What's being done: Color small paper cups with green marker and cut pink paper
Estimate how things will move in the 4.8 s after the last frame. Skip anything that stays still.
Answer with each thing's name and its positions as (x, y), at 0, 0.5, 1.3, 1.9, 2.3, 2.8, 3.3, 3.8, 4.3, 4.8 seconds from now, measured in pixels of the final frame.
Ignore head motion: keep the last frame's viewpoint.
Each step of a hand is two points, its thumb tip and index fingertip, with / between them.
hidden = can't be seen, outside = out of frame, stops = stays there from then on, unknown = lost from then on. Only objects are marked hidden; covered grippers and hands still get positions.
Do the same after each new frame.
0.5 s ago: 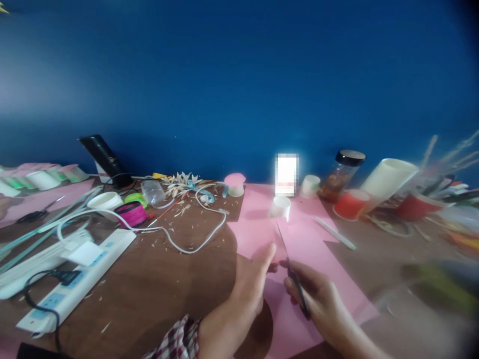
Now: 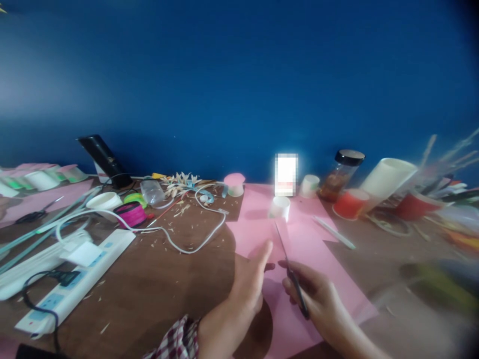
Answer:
right hand: (281, 278)/(277, 264) (282, 279)/(285, 281) (282, 277)/(281, 272) (282, 278)/(281, 271) (280, 281)/(278, 268) (283, 280)/(279, 273) (282, 281)/(279, 274) (282, 279)/(278, 266) stops

